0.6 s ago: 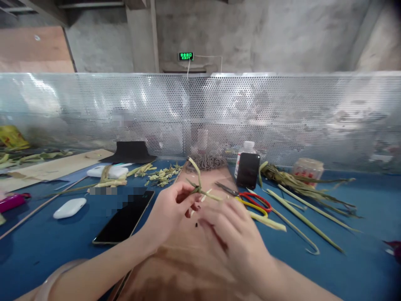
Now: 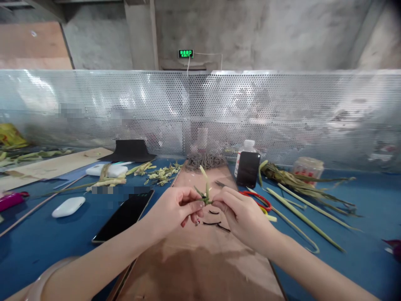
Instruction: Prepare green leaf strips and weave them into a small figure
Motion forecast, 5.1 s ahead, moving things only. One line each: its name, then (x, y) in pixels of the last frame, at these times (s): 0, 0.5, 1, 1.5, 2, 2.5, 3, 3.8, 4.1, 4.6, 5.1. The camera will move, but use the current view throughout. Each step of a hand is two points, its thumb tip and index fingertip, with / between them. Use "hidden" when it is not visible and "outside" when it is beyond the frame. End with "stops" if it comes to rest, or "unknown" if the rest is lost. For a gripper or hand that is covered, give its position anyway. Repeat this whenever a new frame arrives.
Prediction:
woven green leaf figure with long strips: (206, 199) (206, 201) (207, 205) (208, 205) (209, 206) (210, 207) (208, 209) (207, 212) (204, 209) (208, 214) (201, 204)
left hand: (207, 203)/(203, 209) (205, 203)/(201, 209) (204, 207)/(202, 213) (205, 205)/(204, 213) (206, 202)/(205, 213) (208, 203)/(210, 209) (209, 212)/(207, 214) (208, 217)/(205, 221) (204, 202)/(207, 211) (208, 217)/(207, 222) (201, 192)/(203, 205)
right hand: (222, 203)/(215, 211) (216, 203)/(208, 197) (213, 210)/(209, 205) (215, 204)/(215, 206) (217, 201)/(216, 206) (218, 206)/(215, 206) (218, 208)/(211, 212) (220, 207)/(212, 212) (219, 203)/(212, 208) (221, 208)/(215, 212) (208, 208)/(204, 195)

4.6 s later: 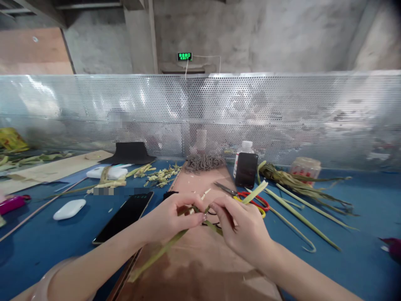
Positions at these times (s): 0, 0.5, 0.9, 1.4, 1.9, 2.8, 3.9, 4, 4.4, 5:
woven green leaf figure with long strips: (205, 214) (198, 205) (204, 197) (203, 200) (202, 198) (207, 198) (200, 200) stops
left hand: (205, 218)/(204, 222) (199, 194)/(200, 206) (193, 191)/(193, 192) (206, 207)/(207, 196) (206, 207)/(208, 193) (200, 201)/(203, 194) (202, 207)/(203, 204) (204, 207)/(204, 206) (205, 209)/(203, 206) (202, 202)/(203, 210)
right hand: (218, 208)/(212, 212) (206, 209)/(201, 196) (214, 198)/(213, 201) (210, 201)/(208, 204) (213, 205)/(206, 197) (213, 207)/(206, 192) (208, 212)/(199, 190) (209, 212)/(199, 190) (206, 218)/(201, 186) (202, 223)/(204, 185)

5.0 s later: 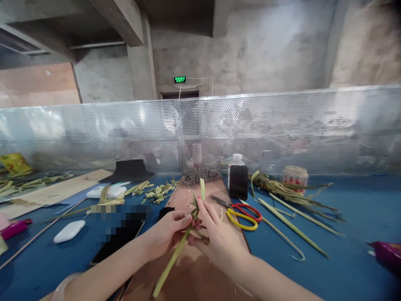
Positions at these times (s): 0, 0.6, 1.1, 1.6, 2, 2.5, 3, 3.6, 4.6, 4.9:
woven green leaf figure with long strips: (195, 216) (195, 213) (196, 214) (199, 212) (196, 211) (195, 210) (193, 211) (192, 211) (190, 212) (183, 207)
left hand: (194, 217)/(194, 224) (196, 220)/(197, 223) (199, 219)/(200, 227) (197, 215)/(203, 220) (196, 212)/(200, 218) (194, 212)/(195, 214) (195, 214)/(191, 213) (193, 212)/(190, 215) (194, 213)/(186, 213) (186, 203)/(180, 207)
right hand: (196, 237)/(196, 199) (191, 254)/(198, 197) (192, 242)/(198, 197) (206, 216)/(200, 201) (204, 216)/(200, 196) (205, 217)/(199, 196) (204, 221)/(196, 199) (204, 222)/(196, 200) (200, 217)/(201, 200) (203, 225)/(204, 198)

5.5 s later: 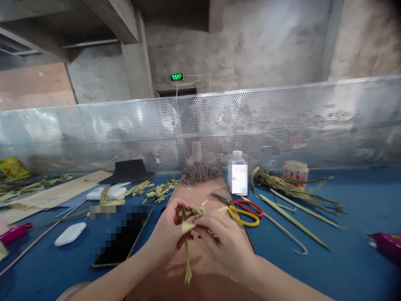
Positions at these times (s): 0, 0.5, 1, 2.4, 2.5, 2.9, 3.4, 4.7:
left hand: (197, 216)/(188, 212) (200, 220)/(192, 212) (199, 221)/(199, 215) (199, 219)/(196, 220) (198, 219)/(195, 219) (197, 218)/(197, 211) (198, 220)/(198, 213) (196, 232)/(199, 223)
right hand: (200, 226)/(192, 227) (206, 211)/(203, 215) (204, 210)/(200, 218) (204, 209)/(203, 215) (207, 207)/(208, 216) (208, 210)/(218, 219) (201, 219)/(209, 227) (201, 218)/(205, 220)

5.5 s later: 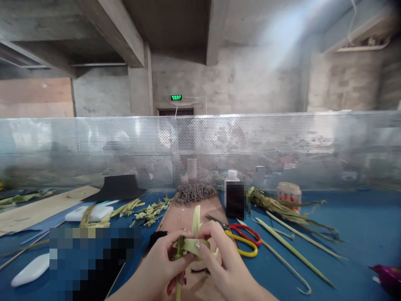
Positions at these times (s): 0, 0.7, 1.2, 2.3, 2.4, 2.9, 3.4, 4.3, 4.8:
woven green leaf figure with long strips: (189, 246) (190, 244) (188, 246) (185, 250) (185, 249) (187, 240) (184, 239) (187, 241) (193, 243)
left hand: (198, 253)/(195, 244) (196, 254)/(196, 242) (196, 258)/(195, 247) (178, 230)/(193, 240) (180, 229)/(192, 237) (183, 231)/(185, 236) (173, 222)/(172, 231) (177, 229)/(177, 235) (193, 245)/(187, 258)
right hand: (202, 243)/(199, 246) (198, 252)/(190, 242) (198, 250)/(190, 246) (199, 249)/(191, 227) (195, 263)/(189, 230) (199, 255)/(196, 217) (200, 261)/(199, 216) (194, 263)/(195, 223) (198, 251)/(193, 229)

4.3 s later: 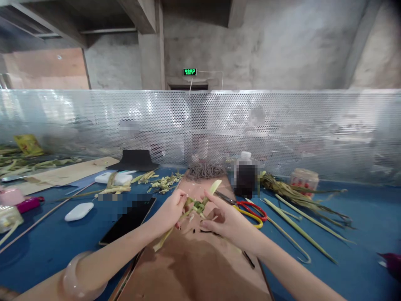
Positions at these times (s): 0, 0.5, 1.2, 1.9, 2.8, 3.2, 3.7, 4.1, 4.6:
woven green leaf figure with long strips: (197, 207) (203, 208) (205, 208) (203, 208) (203, 211) (203, 214) (206, 215) (210, 220) (211, 218)
left hand: (188, 196)/(188, 201) (203, 209)/(197, 218) (201, 210)/(192, 221) (196, 211)/(187, 219) (203, 218)/(193, 228) (204, 223)/(192, 228) (206, 219)/(198, 231) (208, 225)/(197, 235) (209, 219)/(198, 232)
right hand: (203, 222)/(205, 193) (208, 214)/(203, 198) (216, 217)/(205, 191) (224, 218)/(209, 189) (205, 215)/(199, 197) (207, 220)/(202, 191) (206, 207)/(196, 203) (209, 206)/(202, 201) (214, 203)/(205, 197)

